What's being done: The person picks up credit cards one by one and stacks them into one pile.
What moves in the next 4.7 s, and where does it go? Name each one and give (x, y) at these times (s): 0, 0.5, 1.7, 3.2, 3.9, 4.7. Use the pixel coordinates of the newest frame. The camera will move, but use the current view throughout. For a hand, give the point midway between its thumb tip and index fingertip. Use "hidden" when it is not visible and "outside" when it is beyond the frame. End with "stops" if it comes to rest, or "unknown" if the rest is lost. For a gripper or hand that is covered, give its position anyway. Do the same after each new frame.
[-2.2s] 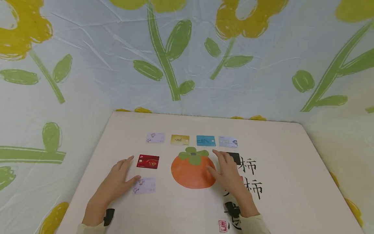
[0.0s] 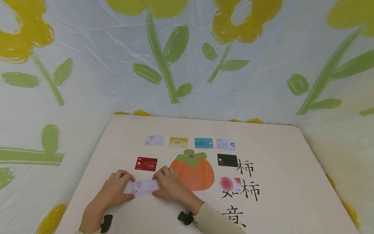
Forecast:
lilac floral card: (143, 188) (142, 187) (149, 182) (188, 163) stops
left hand: (140, 189) (141, 189) (146, 180) (187, 159) (190, 159) (189, 158)
right hand: (159, 186) (159, 186) (165, 179) (204, 159) stops

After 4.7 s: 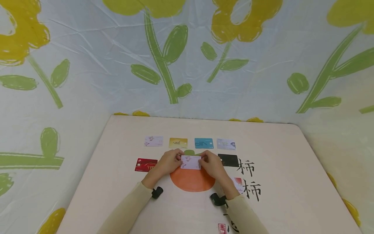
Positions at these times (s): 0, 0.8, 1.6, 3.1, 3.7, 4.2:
left hand: (190, 159) (190, 158) (172, 155) (146, 164) stops
right hand: (205, 158) (205, 158) (194, 157) (163, 162) (161, 165) (162, 162)

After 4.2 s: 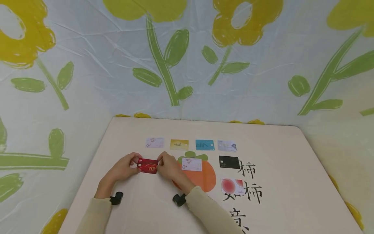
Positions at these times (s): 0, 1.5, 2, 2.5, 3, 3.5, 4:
red VIP card: (148, 166) (162, 160) (171, 160) (183, 161) (191, 164) stops
left hand: (147, 164) (159, 157) (168, 157) (179, 158) (188, 161) stops
right hand: (164, 163) (177, 156) (187, 156) (199, 156) (208, 159) stops

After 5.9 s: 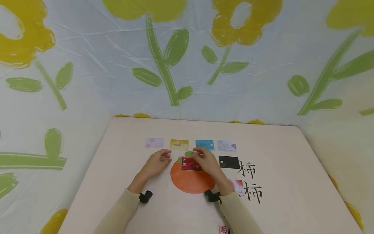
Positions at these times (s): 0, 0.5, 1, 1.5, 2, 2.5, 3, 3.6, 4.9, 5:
lilac floral card: (154, 142) (154, 142) (154, 142) (154, 143) (154, 143) (154, 143) (156, 141) (163, 142) (189, 157) (190, 158)
left hand: (177, 156) (159, 147) (154, 142) (153, 142) (153, 142) (152, 142) (153, 141) (160, 142) (185, 157) (186, 158)
right hand: (199, 153) (183, 143) (174, 138) (169, 140) (169, 142) (169, 141) (171, 140) (177, 140) (205, 155) (206, 156)

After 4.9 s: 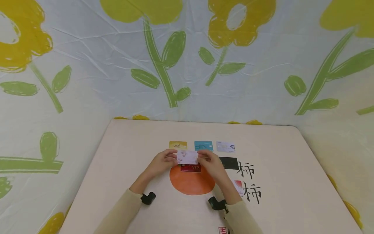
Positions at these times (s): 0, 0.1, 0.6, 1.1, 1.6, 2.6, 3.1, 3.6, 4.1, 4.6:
lilac floral card: (187, 157) (188, 159) (190, 163) stops
left hand: (184, 157) (185, 159) (187, 163) (188, 164) (189, 163) (188, 163) (188, 161) (189, 161) (188, 161) (180, 152)
right hand: (203, 155) (205, 157) (206, 161) (206, 162) (206, 162) (206, 162) (205, 162) (205, 162) (205, 162) (204, 153)

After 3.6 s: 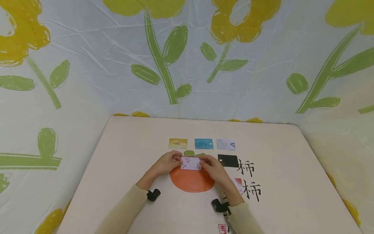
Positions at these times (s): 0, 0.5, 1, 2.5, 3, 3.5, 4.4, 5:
left hand: (189, 159) (188, 158) (180, 150) (175, 143) (175, 143) (175, 143) (176, 143) (179, 144)
right hand: (205, 160) (205, 160) (204, 150) (192, 143) (192, 144) (191, 143) (192, 141) (196, 142)

